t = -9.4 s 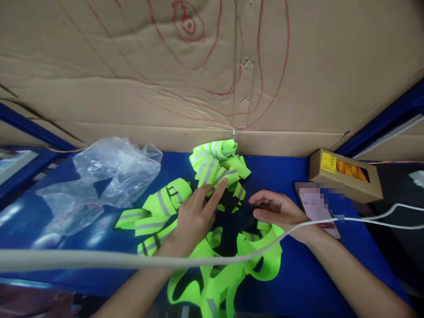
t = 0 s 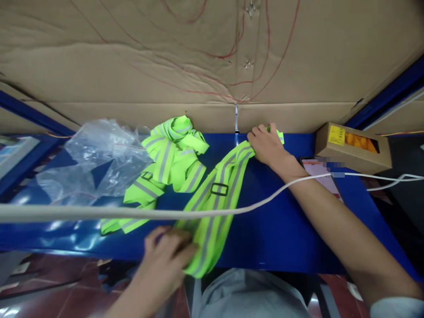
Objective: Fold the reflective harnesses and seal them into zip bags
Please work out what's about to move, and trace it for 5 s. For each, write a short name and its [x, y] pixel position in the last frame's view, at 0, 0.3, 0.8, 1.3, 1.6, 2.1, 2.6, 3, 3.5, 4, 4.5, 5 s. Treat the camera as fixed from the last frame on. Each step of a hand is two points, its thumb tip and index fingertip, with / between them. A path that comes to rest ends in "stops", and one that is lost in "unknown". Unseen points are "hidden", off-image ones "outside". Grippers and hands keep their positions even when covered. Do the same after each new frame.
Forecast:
neon green reflective harness: [217, 199] [231, 199] [233, 196] [239, 202] [241, 206] [252, 208] [248, 211] [246, 209] stops
left hand: [182, 252]/[191, 249] [207, 263]/[228, 255] [235, 282]/[245, 263] unknown
right hand: [256, 142]/[251, 140] [257, 143]/[241, 134] [240, 269]/[224, 227] [254, 236]/[239, 215] [253, 162]/[249, 159] [242, 143]/[244, 126] [248, 143]/[244, 134] [246, 139]/[246, 135] [244, 136]/[248, 125] [240, 130]/[242, 129] [240, 138]/[245, 130] [240, 148]/[239, 128]

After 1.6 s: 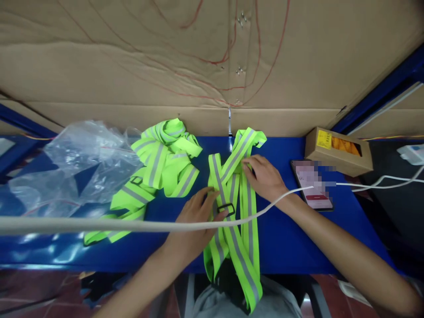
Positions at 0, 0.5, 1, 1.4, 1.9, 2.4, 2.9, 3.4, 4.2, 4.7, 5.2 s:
neon green reflective harness: [234, 210] [245, 211] [241, 214] [240, 212] [240, 212] [240, 212] [240, 212] [239, 211] [237, 214] [238, 213] [243, 210]
left hand: [222, 216]/[221, 198] [238, 224]/[240, 208] [230, 153]/[227, 138] [227, 142]/[230, 136] [227, 143]/[224, 142] [227, 144]/[225, 144] [223, 144]/[221, 142] [238, 142]/[230, 141] [232, 152]/[233, 145] [219, 177]/[219, 162] [232, 214]/[233, 187]
right hand: [246, 166]/[242, 163] [235, 147]/[237, 130] [241, 147]/[237, 138] [239, 143]/[239, 138] [237, 139]/[241, 129] [233, 135]/[235, 133] [233, 142]/[238, 134] [233, 151]/[233, 132] [244, 131]/[240, 130] [242, 143]/[237, 136] [240, 137]/[234, 132]

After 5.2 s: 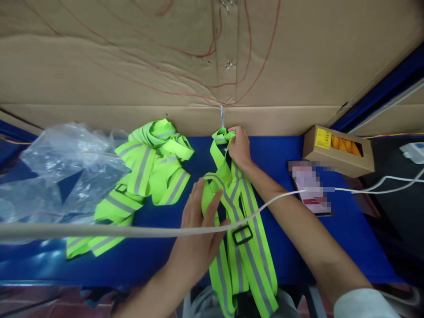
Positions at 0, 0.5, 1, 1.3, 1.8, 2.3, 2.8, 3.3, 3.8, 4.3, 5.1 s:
neon green reflective harness: [237, 216] [241, 221] [225, 194] [229, 200] [229, 196] [231, 197] [232, 197] [230, 197] [229, 197] [230, 201] [235, 198]
left hand: [224, 223]/[225, 195] [246, 242]/[254, 211] [232, 212]/[242, 193] [244, 224]/[260, 206] [243, 210]/[250, 199] [242, 205]/[247, 196] [243, 205]/[246, 196] [242, 205]/[246, 196] [242, 206]/[252, 191] [243, 203]/[258, 191] [246, 212]/[261, 197]
right hand: [235, 138]/[228, 132] [217, 128]/[212, 129] [241, 248]/[231, 224] [256, 285]/[240, 268] [261, 300]/[248, 259] [308, 218]/[307, 191] [317, 206]/[310, 194] [286, 261]/[276, 226] [252, 271]/[237, 262] [233, 273]/[232, 251] [237, 242]/[233, 233]

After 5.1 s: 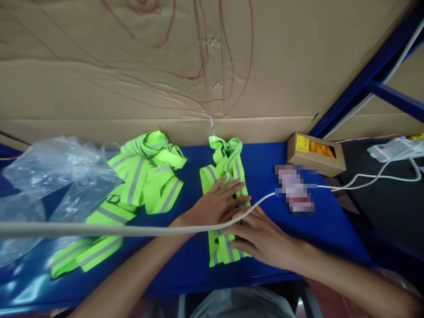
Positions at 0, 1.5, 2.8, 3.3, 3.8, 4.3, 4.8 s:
neon green reflective harness: [227, 201] [227, 187] [228, 182] [229, 183] [228, 188] [229, 199] [228, 191]
left hand: [238, 214]/[251, 199] [236, 192]/[246, 185] [233, 203]/[243, 181] [232, 195]/[239, 182] [226, 206]/[229, 192] [227, 224]/[234, 210] [221, 183]/[221, 182]
right hand: [230, 243]/[226, 234] [225, 248]/[223, 210] [228, 209]/[223, 196] [233, 214]/[225, 201] [228, 193]/[221, 189] [240, 231]/[231, 205] [228, 187]/[227, 180]

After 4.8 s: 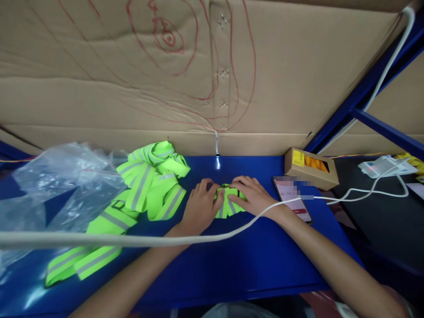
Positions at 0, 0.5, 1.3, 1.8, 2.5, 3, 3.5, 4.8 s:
neon green reflective harness: [229, 201] [227, 215] [230, 229] [228, 232] [237, 222] [234, 219] [225, 225] [199, 218]
clear plastic zip bag: [21, 230] [21, 230] [21, 230] outside [188, 198] [199, 203] [197, 218] [202, 215]
left hand: [222, 193]/[222, 192] [230, 225]/[228, 201] [193, 239]/[179, 205] outside [203, 237]/[200, 231] [219, 245]/[216, 238] [236, 229]/[232, 220] [236, 224]/[229, 220]
right hand: [229, 197]/[228, 191] [225, 224]/[222, 198] [230, 230]/[232, 224] [228, 232]/[230, 229] [234, 213]/[237, 221] [232, 213]/[234, 217] [229, 230]/[237, 204] [235, 233]/[230, 241]

